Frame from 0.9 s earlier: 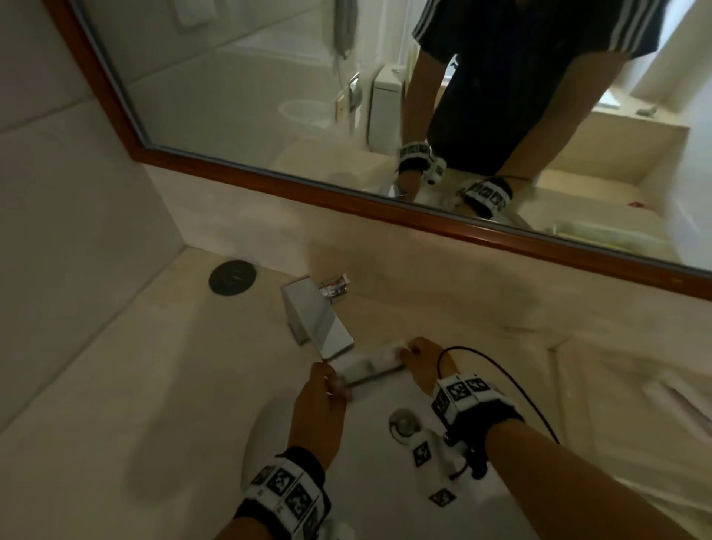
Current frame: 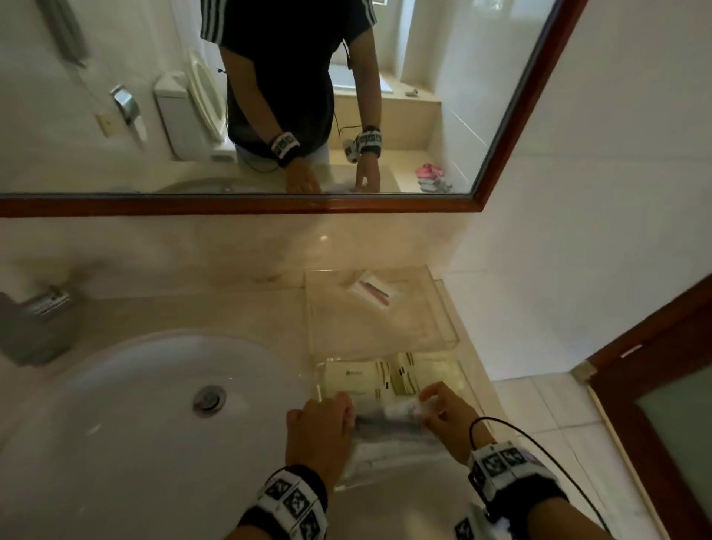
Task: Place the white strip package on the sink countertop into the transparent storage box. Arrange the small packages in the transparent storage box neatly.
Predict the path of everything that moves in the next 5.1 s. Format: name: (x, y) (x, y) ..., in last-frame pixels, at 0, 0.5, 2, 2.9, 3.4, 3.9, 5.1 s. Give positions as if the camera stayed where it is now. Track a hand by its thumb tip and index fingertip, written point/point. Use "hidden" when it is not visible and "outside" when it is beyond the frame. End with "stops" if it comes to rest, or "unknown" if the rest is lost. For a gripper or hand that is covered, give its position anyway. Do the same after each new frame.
white strip package with dark item: (386, 416) (381, 419) (364, 422) (405, 427) (400, 423) stops
small white packet with red stripe: (375, 292) (375, 292) (464, 405) (465, 409) stops
transparent storage box tray: (395, 421) (395, 421) (395, 421) (395, 421) (406, 417) (398, 409) (392, 390)
left hand: (345, 405)/(353, 416) (362, 400)/(363, 370) (434, 401)/(433, 392) (401, 417)/(379, 374) (360, 387)/(342, 370) (321, 396)/(319, 409) (374, 384)/(368, 355)
right hand: (419, 414)/(420, 402) (402, 355)/(408, 354) (475, 398)/(468, 392) (411, 401)/(409, 364) (455, 377)/(458, 356) (472, 402)/(469, 399) (468, 391)/(460, 384)

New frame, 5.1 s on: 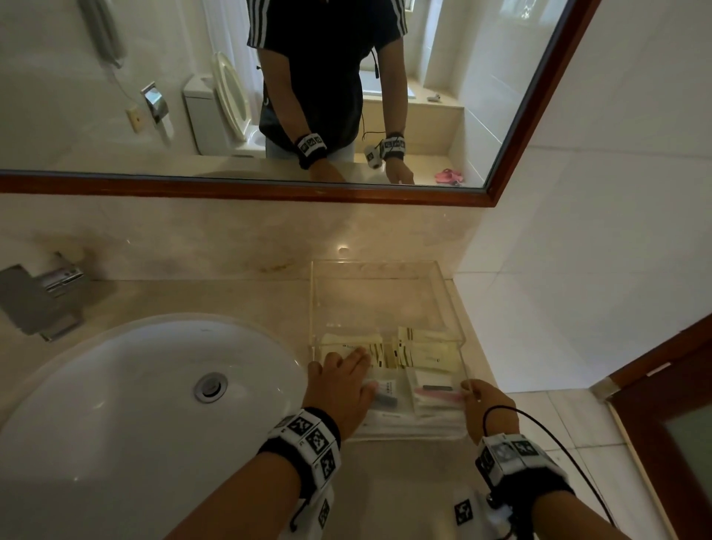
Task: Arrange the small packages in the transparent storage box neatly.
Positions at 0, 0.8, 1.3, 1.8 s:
transparent storage box tray: (392, 386) (392, 383) (389, 365) (385, 315)
left hand: (373, 378)/(369, 349) (321, 396)/(308, 386) (312, 390)/(311, 404) (321, 351)/(299, 333)
right hand: (473, 393)/(465, 386) (470, 400)/(474, 409) (463, 387)/(460, 395) (459, 346)/(456, 346)

